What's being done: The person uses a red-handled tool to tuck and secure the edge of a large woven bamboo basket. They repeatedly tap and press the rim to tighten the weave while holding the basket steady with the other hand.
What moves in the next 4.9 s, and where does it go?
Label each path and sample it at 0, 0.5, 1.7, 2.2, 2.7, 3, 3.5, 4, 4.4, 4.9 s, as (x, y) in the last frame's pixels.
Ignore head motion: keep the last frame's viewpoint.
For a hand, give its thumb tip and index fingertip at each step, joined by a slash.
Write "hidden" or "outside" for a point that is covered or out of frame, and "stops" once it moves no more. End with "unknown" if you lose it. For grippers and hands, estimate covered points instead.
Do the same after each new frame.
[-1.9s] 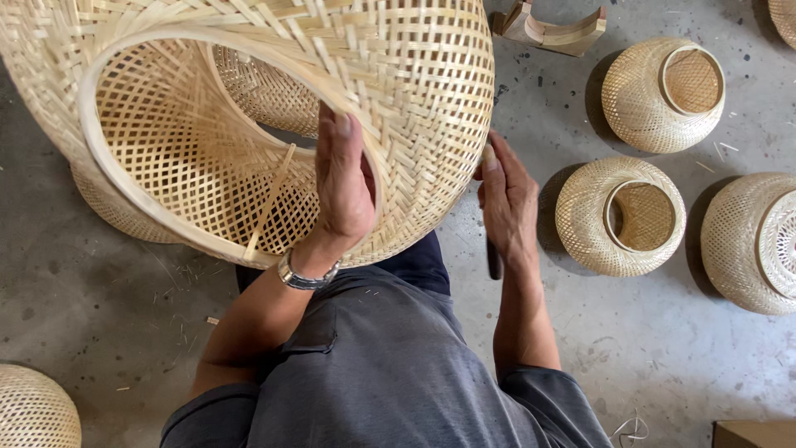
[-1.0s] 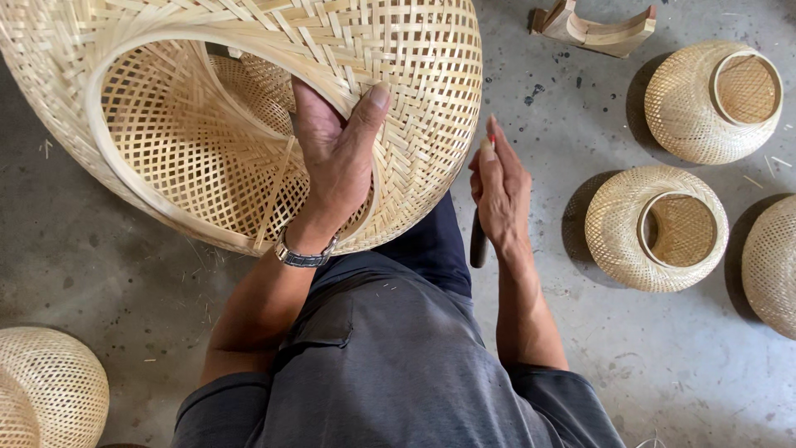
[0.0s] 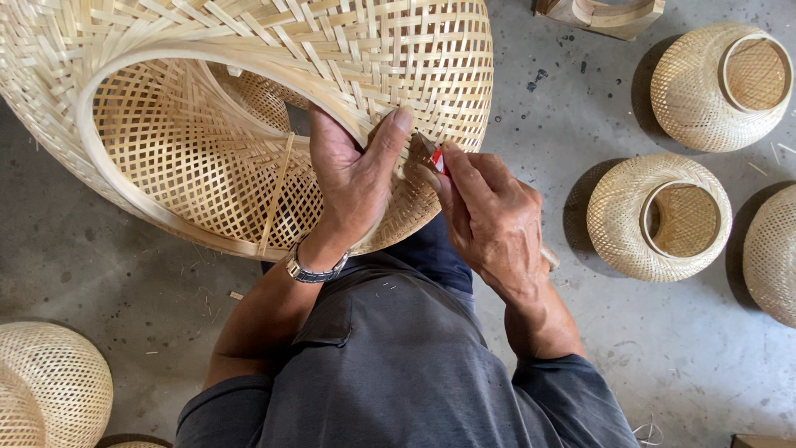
large woven bamboo basket: (251, 107) (250, 107) (248, 107) (249, 105) (249, 106) (249, 108) (249, 113) (250, 114) (248, 113) (250, 80)
red-handled knife: (440, 161) (442, 155) (449, 152) (448, 154) (453, 159) (455, 166) (437, 156) (440, 148) (450, 158) (490, 185)
left hand: (401, 122)/(365, 79) (402, 120)/(366, 80) (387, 123)/(366, 92) (377, 121)/(366, 93) (375, 128)/(341, 78) (380, 126)/(352, 87) (390, 135)/(352, 89) (396, 136)/(359, 92) (377, 145)/(351, 100) (368, 80)/(347, 26)
right hand: (432, 177)/(446, 147) (443, 170)/(449, 143) (444, 163)/(456, 148) (443, 168)/(454, 142) (445, 171)/(458, 146) (426, 177)/(452, 109) (429, 175)/(444, 140) (437, 164)/(448, 137) (451, 172)/(455, 154) (504, 136)/(481, 119)

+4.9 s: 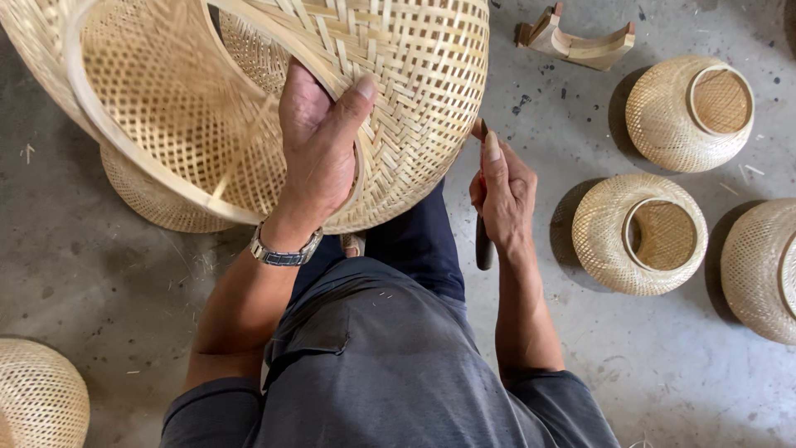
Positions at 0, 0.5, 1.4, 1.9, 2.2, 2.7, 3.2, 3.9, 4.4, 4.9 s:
large woven bamboo basket: (255, 85) (254, 98) (301, 114) (269, 116) (267, 118) (268, 119) (268, 118) (308, 124) (317, 123) (325, 125)
red-handled knife: (483, 189) (476, 206) (489, 180) (442, 180) (438, 176) (441, 174) (445, 170) (482, 207) (466, 204) (506, 199)
left hand: (367, 87)/(347, 36) (384, 103)/(367, 62) (400, 128)/(392, 105) (385, 143)/(372, 114) (391, 147)/(379, 121) (395, 148)/(381, 124) (394, 149)/(380, 120) (398, 145)/(401, 138) (410, 133)/(407, 143) (388, 128)/(382, 167)
right hand: (495, 142)/(473, 126) (485, 161)/(463, 149) (477, 183)/(503, 151) (434, 196)/(459, 168) (431, 192)/(447, 168) (439, 186)/(444, 171) (445, 184)/(454, 163) (438, 198)/(452, 159) (427, 198)/(434, 146) (452, 194)/(475, 147)

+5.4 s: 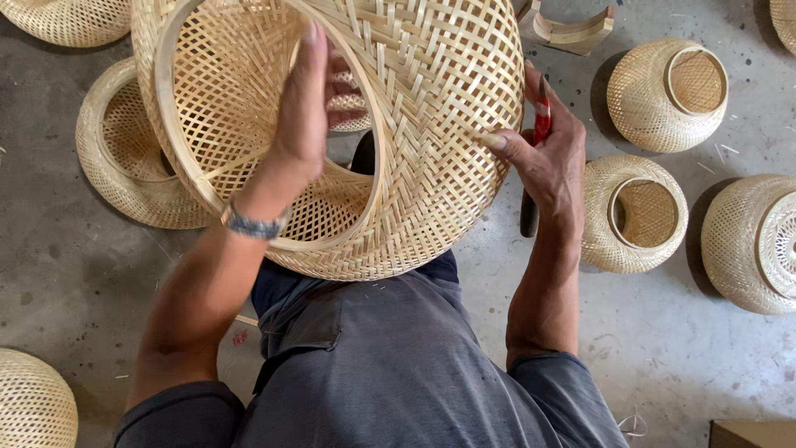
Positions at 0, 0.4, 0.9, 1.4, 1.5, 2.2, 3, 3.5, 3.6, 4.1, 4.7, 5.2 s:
large woven bamboo basket: (328, 118) (278, 98) (250, 105) (240, 105) (235, 104) (225, 119) (223, 119) (221, 118) (220, 118) stops
red-handled knife: (541, 129) (526, 123) (451, 178) (450, 185) (459, 182) (423, 167) (419, 159) (427, 165) (426, 163) (409, 151) (404, 146) (414, 152)
left hand: (312, 39)/(358, 52) (359, 47)/(359, 32) (330, 52)/(323, 34) (321, 57)/(311, 42) (316, 56)/(307, 44) (330, 90)/(312, 74) (331, 99)/(323, 88) (346, 106)/(305, 74) (344, 104)/(306, 72) (354, 107)/(318, 74) (348, 104)/(327, 86) (328, 100)/(313, 86)
right hand: (480, 140)/(530, 66) (467, 114)/(519, 59) (403, 168)/(419, 129) (408, 170)/(420, 132) (433, 166)/(436, 134) (422, 177)/(427, 159) (419, 173)/(425, 151) (421, 172)/(428, 154) (421, 170)/(428, 152) (410, 166)/(416, 147) (412, 157)/(419, 147) (408, 163)/(423, 146)

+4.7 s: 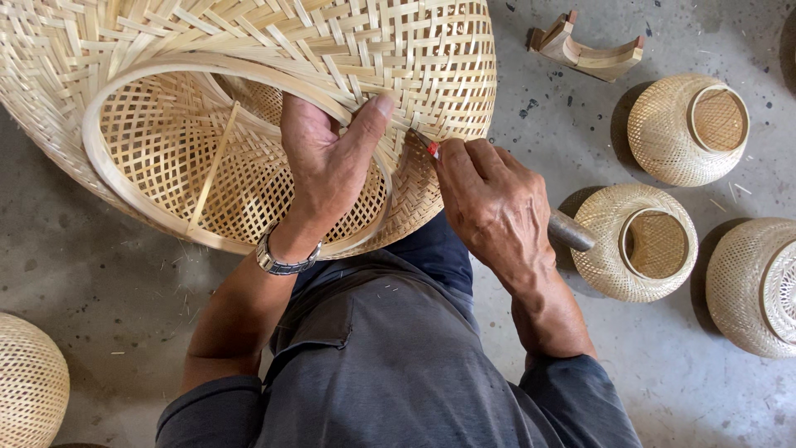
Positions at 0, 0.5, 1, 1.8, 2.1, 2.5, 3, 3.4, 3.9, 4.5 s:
large woven bamboo basket: (249, 107) (247, 107) (248, 108) (257, 109) (269, 106) (273, 95) (273, 99) (266, 100) (265, 101) (282, 96)
red-handled knife: (434, 149) (444, 157) (445, 153) (487, 165) (492, 157) (478, 175) (454, 182) (453, 173) (452, 171) (529, 143)
left hand: (382, 104)/(362, 83) (363, 98)/(349, 83) (367, 103)/(353, 89) (346, 107)/(337, 82) (345, 76)/(348, 52) (370, 89)/(366, 55) (375, 103)/(371, 77) (372, 111)/(371, 82) (343, 93)/(351, 60) (313, 72)/(328, 48)
right hand: (441, 161)/(449, 152) (438, 168)/(454, 151) (442, 165)/(455, 149) (491, 152)/(486, 147) (499, 147)/(493, 143) (477, 165)/(475, 149) (414, 178)/(432, 124) (401, 174)/(426, 126) (401, 179)/(423, 127) (496, 127)/(508, 91)

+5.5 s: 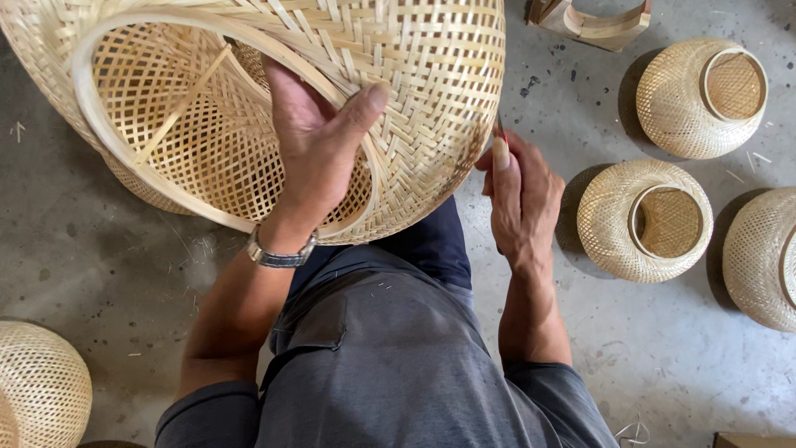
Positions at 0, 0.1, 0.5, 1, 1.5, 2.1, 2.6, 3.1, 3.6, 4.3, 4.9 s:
large woven bamboo basket: (261, 95) (265, 93) (267, 94) (268, 97) (267, 97) (268, 99) (267, 98) (267, 99) (266, 102) (263, 101) (280, 100)
red-handled knife: (500, 149) (490, 163) (454, 171) (449, 162) (448, 159) (446, 161) (447, 154) (450, 160) (442, 150) (446, 151) (450, 158)
left hand: (374, 99)/(311, 24) (386, 95)/(316, 28) (395, 101)/(339, 44) (399, 109)/(343, 53) (394, 109)/(343, 54) (399, 113)/(351, 61) (399, 118)/(353, 62) (388, 112)/(368, 84) (395, 118)/(375, 85) (390, 119)/(373, 89) (397, 117)/(381, 85)
right hand: (499, 148)/(491, 130) (490, 160)/(486, 139) (453, 182)/(463, 165) (449, 173)/(457, 150) (448, 170)/(457, 144) (446, 175)/(456, 149) (447, 168)/(457, 142) (449, 173)/(460, 147) (442, 165)/(453, 136) (446, 166)/(459, 138) (448, 172)/(460, 145)

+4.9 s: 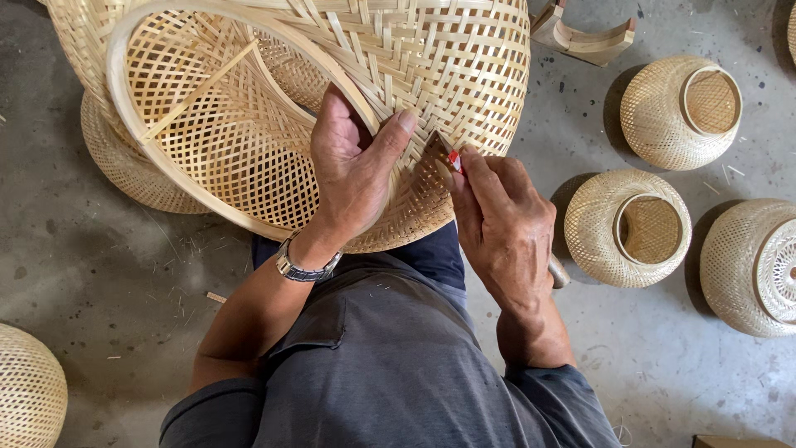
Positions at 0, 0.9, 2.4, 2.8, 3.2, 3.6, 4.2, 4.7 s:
large woven bamboo basket: (291, 100) (292, 99) (257, 97) (263, 100) (265, 104) (261, 109) (256, 108) (252, 108)
red-handled knife: (455, 161) (499, 176) (489, 141) (481, 168) (478, 173) (432, 178) (431, 171) (428, 180)
left hand: (405, 119)/(390, 88) (406, 122)/(384, 83) (350, 58)/(334, 7) (376, 78)/(363, 32) (364, 96)/(362, 59) (389, 119)/(371, 99) (388, 120)/(372, 97) (392, 122)/(366, 88)
right hand: (454, 174)/(465, 149) (485, 170)/(491, 153) (458, 139)/(468, 91) (494, 130)/(481, 105) (475, 171)/(484, 138) (424, 195)/(442, 168) (429, 185)/(440, 157) (421, 195)/(436, 166)

